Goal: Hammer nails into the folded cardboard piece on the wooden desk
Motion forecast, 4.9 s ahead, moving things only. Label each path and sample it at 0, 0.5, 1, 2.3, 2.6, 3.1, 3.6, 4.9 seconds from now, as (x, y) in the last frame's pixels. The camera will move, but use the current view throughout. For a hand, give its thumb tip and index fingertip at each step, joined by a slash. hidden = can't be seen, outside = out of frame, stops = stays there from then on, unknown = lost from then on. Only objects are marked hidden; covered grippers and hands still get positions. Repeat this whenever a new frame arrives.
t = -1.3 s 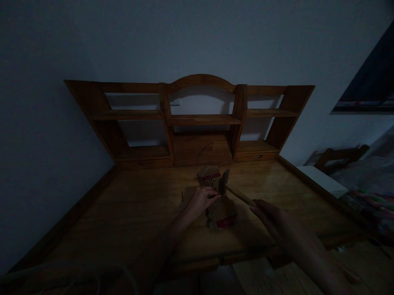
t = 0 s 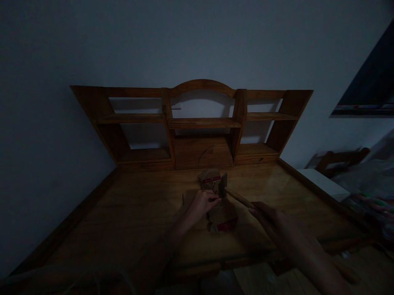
wooden-handled hammer: (247, 204) (249, 204) (249, 204) (248, 205) (251, 202) (249, 204) (248, 205) (288, 212)
left hand: (221, 200)/(221, 200) (221, 200)/(221, 201) (220, 200)/(220, 200) (220, 199)/(220, 200) (221, 200)/(221, 200) (221, 200)/(221, 200) (221, 200)/(220, 201) (197, 177)/(201, 187)
right hand: (255, 214)/(252, 211) (257, 214)/(254, 212) (256, 214)/(253, 211) (255, 214)/(252, 212) (257, 212)/(253, 208) (256, 213)/(252, 211) (255, 215)/(252, 213) (298, 226)/(292, 221)

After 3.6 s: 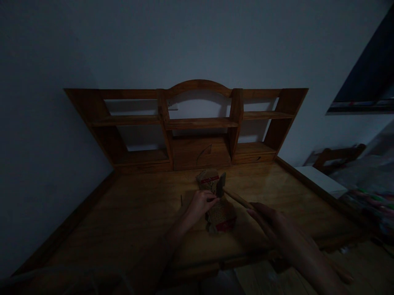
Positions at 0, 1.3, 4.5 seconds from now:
wooden-handled hammer: (246, 204) (286, 210) (277, 201)
left hand: (219, 200)/(218, 201) (194, 178)/(199, 188) unknown
right hand: (253, 214)/(250, 212) (296, 224)/(290, 219) (279, 206)/(283, 210)

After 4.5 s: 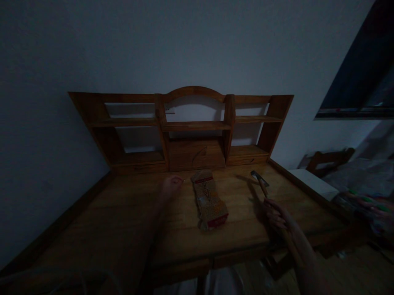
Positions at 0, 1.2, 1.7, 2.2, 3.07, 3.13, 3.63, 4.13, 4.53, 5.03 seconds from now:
small metal nail: hidden (210, 199) (212, 201) (212, 201) (212, 201) (212, 201) (212, 201) (202, 188) stops

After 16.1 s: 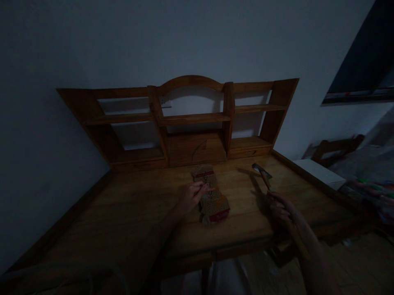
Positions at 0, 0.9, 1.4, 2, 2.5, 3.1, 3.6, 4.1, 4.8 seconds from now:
wooden-handled hammer: (270, 193) (269, 192) (270, 193) (270, 192) (269, 193) (269, 193) (270, 193) (276, 209) (241, 210)
small metal nail: (205, 184) (211, 190) (212, 191) (212, 190) (212, 190) (210, 187) (212, 196) stops
left hand: (206, 187)/(213, 188) (209, 189)/(212, 189) (211, 191)/(212, 189) (212, 192)/(214, 190) (211, 191)/(212, 188) (210, 188)/(211, 188) (212, 197)/(214, 195) stops
right hand: (272, 197)/(276, 200) (271, 195)/(276, 201) (272, 195)/(277, 202) (271, 196)/(276, 202) (270, 195)/(277, 203) (272, 196)/(275, 202) (270, 195)/(276, 201) (279, 218)/(275, 218) (242, 224)/(238, 207)

